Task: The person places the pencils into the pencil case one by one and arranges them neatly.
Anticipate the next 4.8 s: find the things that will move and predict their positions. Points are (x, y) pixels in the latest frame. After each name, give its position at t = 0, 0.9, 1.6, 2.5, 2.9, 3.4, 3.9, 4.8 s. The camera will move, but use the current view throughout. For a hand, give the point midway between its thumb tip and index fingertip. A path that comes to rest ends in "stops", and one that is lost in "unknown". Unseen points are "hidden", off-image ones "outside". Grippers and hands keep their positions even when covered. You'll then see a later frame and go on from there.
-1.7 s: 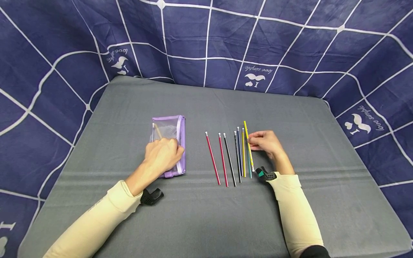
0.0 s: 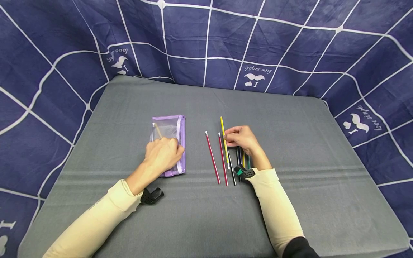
yellow pencil: (225, 143) (213, 142) (201, 142) (188, 143) (184, 145) hidden hidden hidden
right hand: (223, 136) (210, 135) (197, 136) (183, 138) (179, 136) (175, 135) (176, 134) (192, 133)

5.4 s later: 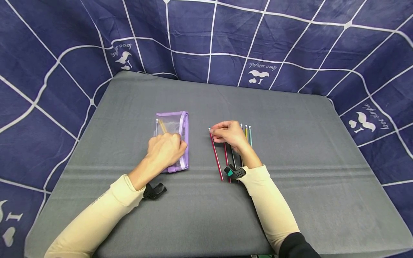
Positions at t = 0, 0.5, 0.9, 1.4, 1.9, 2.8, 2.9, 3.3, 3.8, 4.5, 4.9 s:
right hand: (209, 131) (222, 130) (233, 130) (243, 131) (248, 135) (249, 142) (249, 142) (250, 142) (251, 141) (255, 139) (253, 136)

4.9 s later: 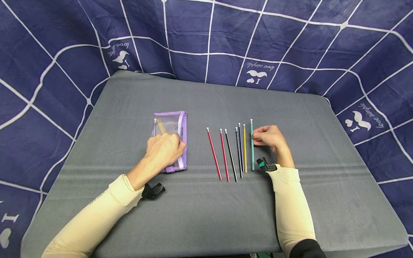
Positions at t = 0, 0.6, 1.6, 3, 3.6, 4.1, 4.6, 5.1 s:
teal pencil: (252, 145) (247, 141) (231, 139) (206, 139) (194, 139) (189, 141) (186, 140) (176, 137)
right hand: (251, 135) (246, 133) (231, 129) (204, 129) (191, 129) (186, 131) (182, 129) (178, 128)

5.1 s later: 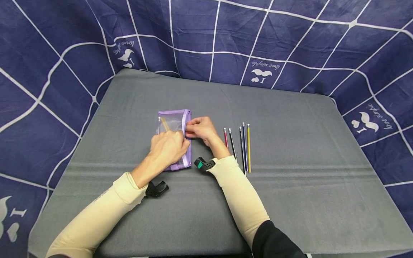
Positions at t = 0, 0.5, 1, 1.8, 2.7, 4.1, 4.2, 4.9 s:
teal pencil: (180, 136) (170, 133) (170, 133) (170, 133) (170, 133) hidden hidden hidden
right hand: (182, 127) (181, 128) (187, 127) (222, 124) (248, 132) (248, 142) stops

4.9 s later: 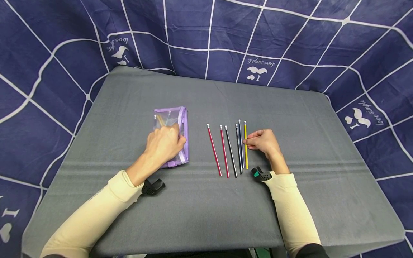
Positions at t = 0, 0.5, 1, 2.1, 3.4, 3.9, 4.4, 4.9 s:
yellow pencil: (247, 145) (247, 145) (247, 140) (235, 134) (212, 132) (203, 133) (195, 133) (190, 133)
right hand: (244, 141) (245, 141) (247, 136) (234, 130) (210, 127) (201, 128) (193, 128) (188, 128)

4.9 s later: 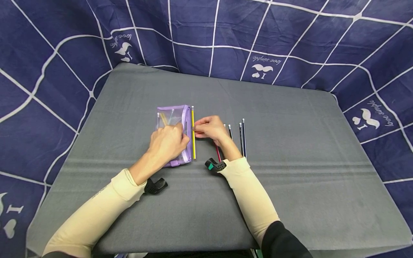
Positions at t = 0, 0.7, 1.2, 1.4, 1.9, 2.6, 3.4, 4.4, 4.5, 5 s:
yellow pencil: (194, 133) (187, 134) (175, 134) (168, 132) (168, 132) hidden hidden hidden hidden hidden
right hand: (191, 127) (185, 128) (181, 127) (182, 127) (186, 127) (197, 127) (211, 126) (231, 128) (233, 128) (242, 129)

